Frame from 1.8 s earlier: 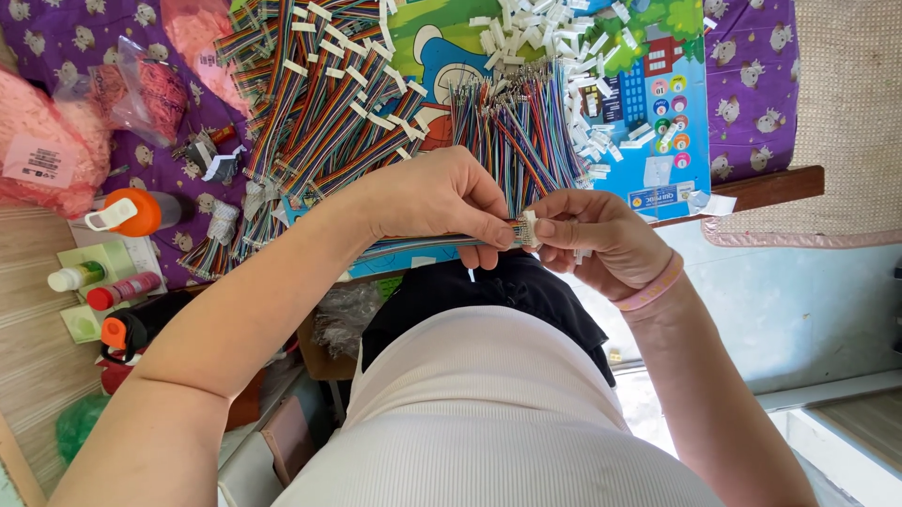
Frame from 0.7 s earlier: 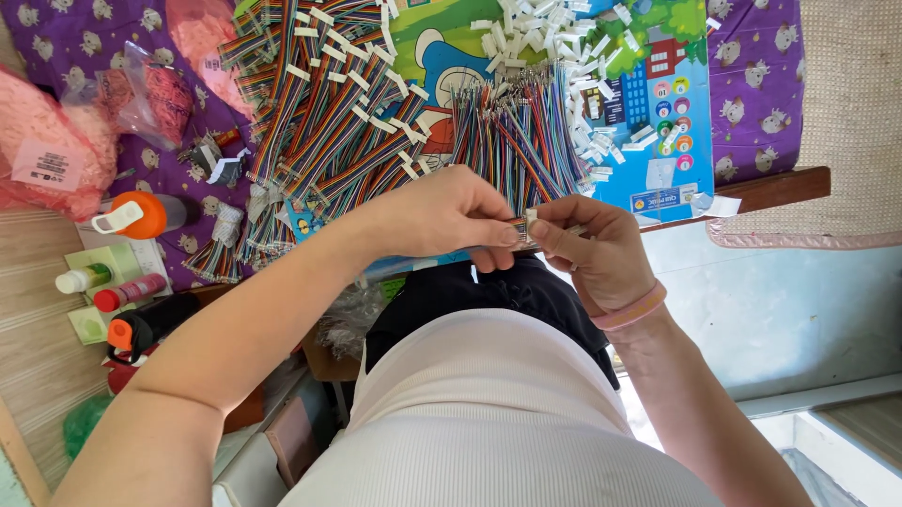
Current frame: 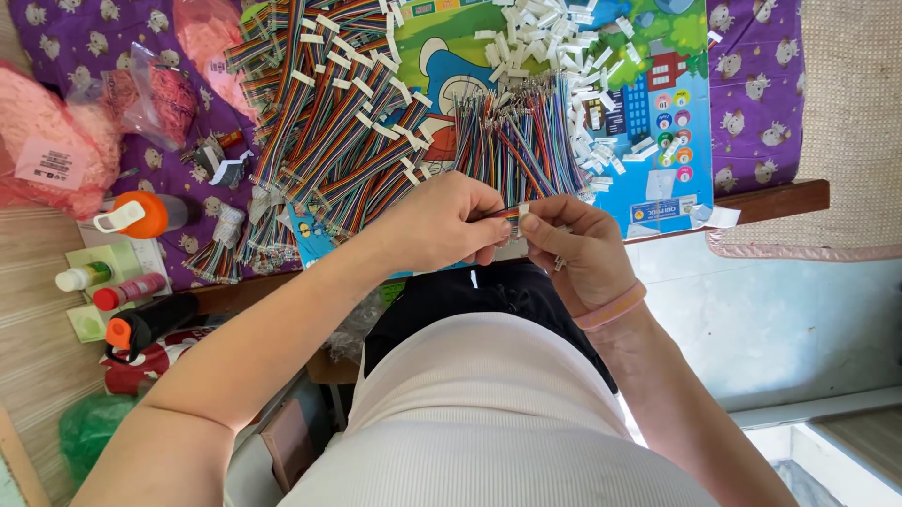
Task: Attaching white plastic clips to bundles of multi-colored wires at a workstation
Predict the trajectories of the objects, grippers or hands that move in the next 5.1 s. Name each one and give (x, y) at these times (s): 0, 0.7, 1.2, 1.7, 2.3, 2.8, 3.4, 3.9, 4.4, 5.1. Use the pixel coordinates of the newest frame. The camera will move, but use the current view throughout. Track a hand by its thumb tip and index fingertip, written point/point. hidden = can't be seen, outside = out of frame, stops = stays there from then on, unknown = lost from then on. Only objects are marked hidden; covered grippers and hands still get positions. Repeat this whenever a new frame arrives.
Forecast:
multi-colored ribbon wire bundle: (444, 245) (448, 253) (453, 252) (453, 251) (368, 194) (358, 184) stops
white plastic clip: (524, 218) (528, 223) (534, 224) (530, 224) (390, 131) (360, 128) stops
multi-colored ribbon wire bundle: (523, 161) (523, 161) (523, 161) (523, 161) (523, 161) (528, 166) (524, 190) (553, 164) (539, 172) (492, 255)
handful of white plastic clips: (560, 262) (573, 254) (579, 255) (577, 253) hidden hidden (582, 271) (561, 273) hidden hidden
left hand: (507, 228)/(501, 255) (500, 214)/(496, 226) (505, 213)/(501, 229) (506, 213)/(498, 226) (374, 143)/(381, 152) (485, 202)/(486, 206) (517, 161)/(539, 163) (573, 199)/(582, 196) (543, 154)/(558, 156) (550, 215)/(549, 221)
right hand: (521, 222)/(520, 216) (532, 223)/(527, 214) (537, 222)/(531, 214) (533, 224)/(529, 215) (592, 193)/(587, 201) (551, 214)/(552, 219) (548, 241)/(539, 255) (547, 242)/(544, 250) (540, 254)/(542, 272) (553, 179)/(546, 187)

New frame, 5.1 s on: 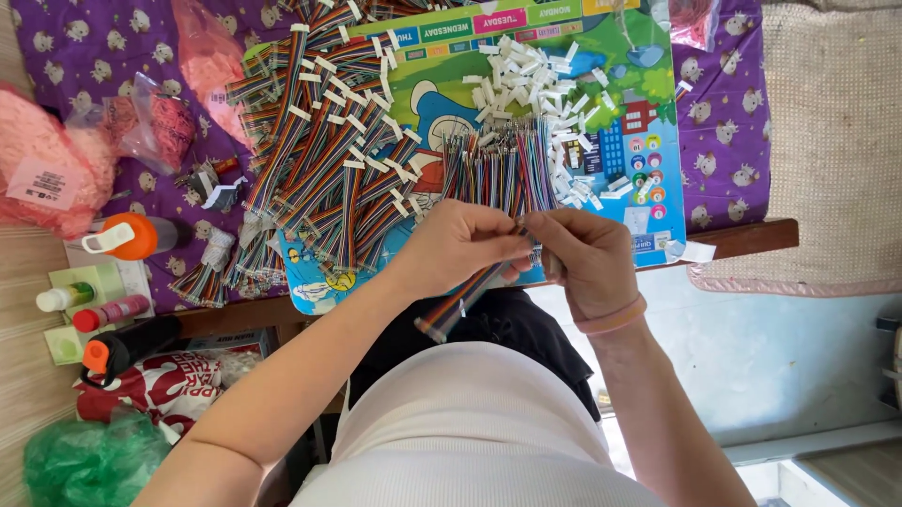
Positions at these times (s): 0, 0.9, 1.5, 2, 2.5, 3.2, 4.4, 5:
multi-colored ribbon wire bundle: (472, 286) (463, 292) (461, 258) (455, 278) (445, 288) (436, 294) (428, 291) (428, 297)
white plastic clip: hidden hidden (518, 239) (524, 255) (516, 282) (523, 278) (513, 280) (512, 290)
handful of white plastic clips: hidden (542, 274) (542, 273) (551, 278) (552, 302) (562, 302) (553, 306) (555, 318)
left hand: (530, 249)/(530, 254) (517, 260)/(521, 260) (502, 226)/(509, 230) (513, 268)/(517, 275) (510, 303)/(518, 304) (502, 291)/(503, 296) (494, 293)/(499, 298) (490, 301)/(497, 301)
right hand: (534, 215)/(528, 223) (532, 232)/(525, 246) (536, 256)/(520, 226) (531, 237)/(518, 237) (513, 279)/(504, 258) (533, 280)/(521, 267) (525, 283)/(514, 271) (517, 292)/(507, 277)

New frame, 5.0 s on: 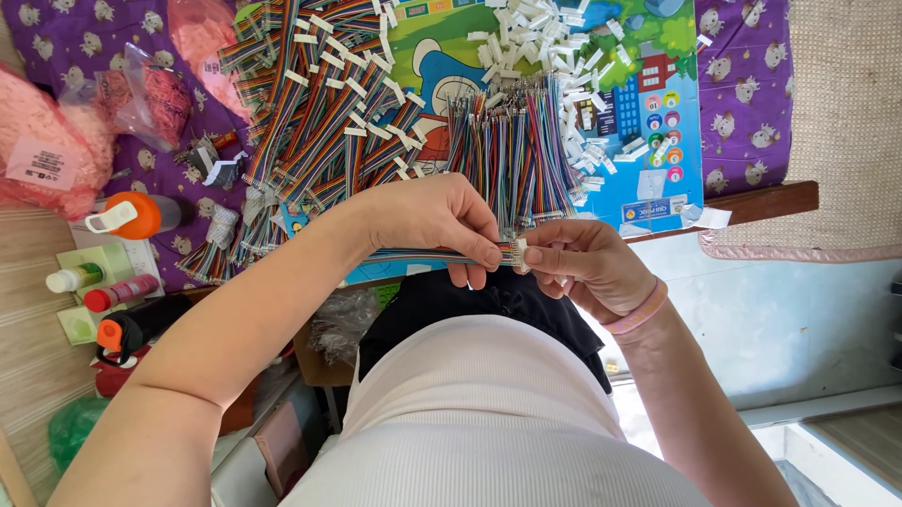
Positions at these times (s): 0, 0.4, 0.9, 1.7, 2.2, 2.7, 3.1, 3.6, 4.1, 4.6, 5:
multi-colored ribbon wire bundle: (434, 255) (434, 259) (434, 264) (433, 262) (437, 263) (436, 264) (437, 253) (435, 253) (438, 242) (472, 178) (477, 157)
white plastic clip: (521, 255) (520, 253) (521, 257) (524, 256) (524, 252) (521, 242) (522, 238) (524, 239) (548, 229) hidden hidden
handful of white plastic clips: (567, 283) (563, 279) (570, 285) (568, 284) (570, 282) (563, 277) (558, 274) (570, 267) (582, 261) hidden hidden
left hand: (499, 266)/(506, 266) (500, 270)/(508, 271) (502, 271)/(509, 275) (500, 268)/(511, 268) (504, 267)/(510, 270) (504, 254)/(511, 265) (500, 247)/(503, 264) (505, 249)/(504, 263) (500, 239)/(499, 250) (492, 113)/(505, 117) (500, 196)/(508, 192)
right hand: (526, 257)/(515, 242) (526, 258)/(516, 241) (528, 261)/(516, 243) (531, 259)/(522, 249) (528, 255)/(520, 246) (517, 244)/(519, 236) (522, 241)/(519, 233) (525, 242)/(520, 235) (555, 230)/(547, 222) (479, 248)/(472, 245) (489, 229)/(491, 233)

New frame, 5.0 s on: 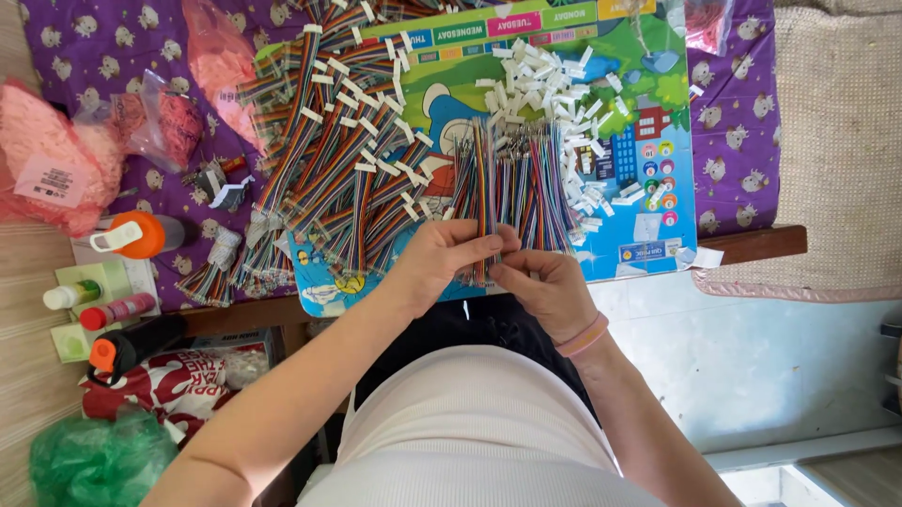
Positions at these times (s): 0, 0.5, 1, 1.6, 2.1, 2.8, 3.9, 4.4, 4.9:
multi-colored ribbon wire bundle: (485, 201) (519, 209) hidden hidden hidden hidden hidden hidden hidden
multi-colored ribbon wire bundle: hidden (556, 201) (577, 218) (575, 191) (549, 174) (517, 187) (491, 275) (462, 259) (453, 289)
white plastic clip: hidden hidden hidden hidden hidden hidden hidden (530, 214) (517, 258)
handful of white plastic clips: hidden hidden hidden hidden hidden hidden hidden (546, 236) (543, 275)
left hand: (507, 241)/(514, 236) (510, 239)/(503, 214) (555, 238)/(561, 234) (559, 202)/(549, 197) (572, 219)/(573, 246) (546, 219)/(549, 219) (532, 227)/(532, 231) (496, 216)/(505, 221) (514, 277)/(514, 281)
right hand: (493, 269)/(496, 273) (558, 251)/(577, 250) (589, 257)/(600, 280) (628, 240)/(629, 251) (565, 231)/(561, 237) (533, 249)/(537, 255) (530, 188)/(523, 201) (547, 234)/(526, 197) (523, 262)/(510, 248)

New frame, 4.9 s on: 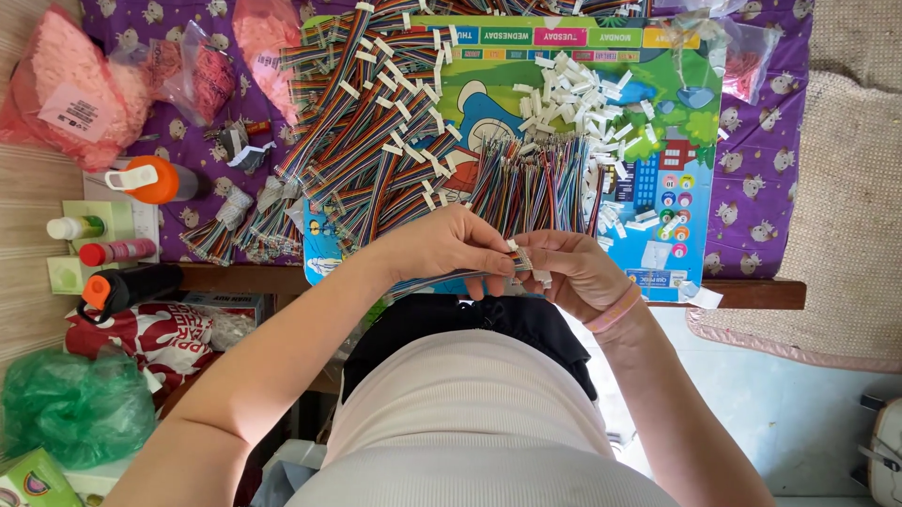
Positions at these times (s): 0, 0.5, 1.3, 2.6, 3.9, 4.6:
multi-colored ribbon wire bundle: (451, 273) (440, 259) (434, 257) (436, 262) (442, 229) (454, 235)
white plastic clip: (519, 255) (519, 249) (516, 254) (514, 261) (511, 231) (522, 235)
left hand: (515, 268)/(513, 273) (503, 262)/(502, 267) (498, 265)/(502, 267) (498, 267)/(498, 270) (493, 238)/(498, 253) (499, 223)/(508, 232)
right hand: (524, 259)/(513, 245) (526, 253)/(517, 241) (524, 260)/(516, 248) (516, 263)/(515, 254) (507, 239)/(508, 234) (523, 244)/(519, 235)

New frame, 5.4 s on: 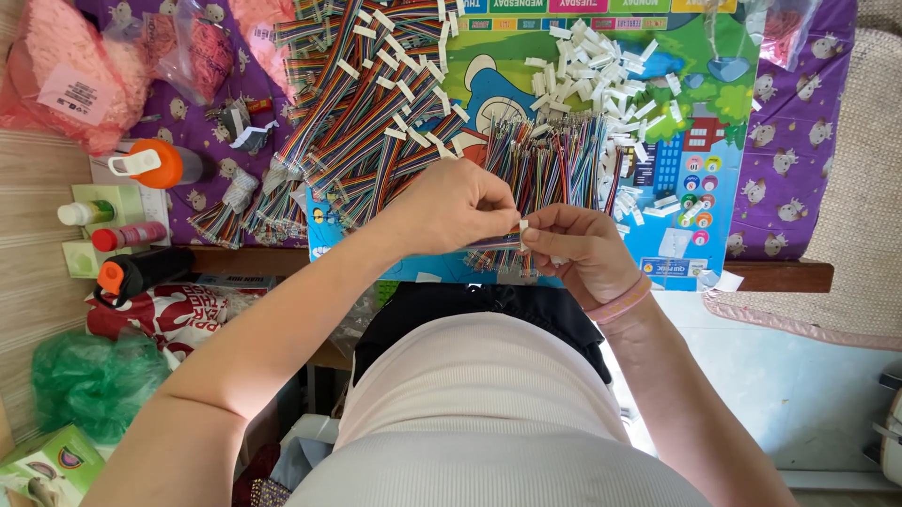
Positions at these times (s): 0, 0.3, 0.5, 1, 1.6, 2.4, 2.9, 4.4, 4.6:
multi-colored ribbon wire bundle: (451, 244) (451, 237) (453, 237) (455, 235) (430, 154) stops
white plastic clip: (524, 232) (526, 225) (525, 224) (523, 215) (458, 107) stops
multi-colored ribbon wire bundle: (615, 187) (615, 187) (615, 187) (615, 187) (615, 187) (553, 158) (511, 195) (490, 247) (492, 249)
handful of white plastic clips: (558, 259) (555, 257) (553, 255) (548, 251) hidden hidden hidden hidden (563, 230)
left hand: (510, 213)/(514, 232) (504, 236)/(500, 256) (509, 226)/(499, 253) (507, 222)/(495, 239) (463, 143)/(452, 103) (564, 216)/(571, 212) (507, 115)/(524, 119) (541, 207)/(541, 211) (543, 209)/(546, 213)
right hand: (525, 237)/(522, 228) (525, 231)/(525, 222) (521, 229)/(521, 223) (522, 219)/(522, 216) (613, 227)/(618, 247) (549, 241)/(547, 247) (525, 267)/(519, 270) (543, 175)/(534, 184) (550, 179)/(539, 194)

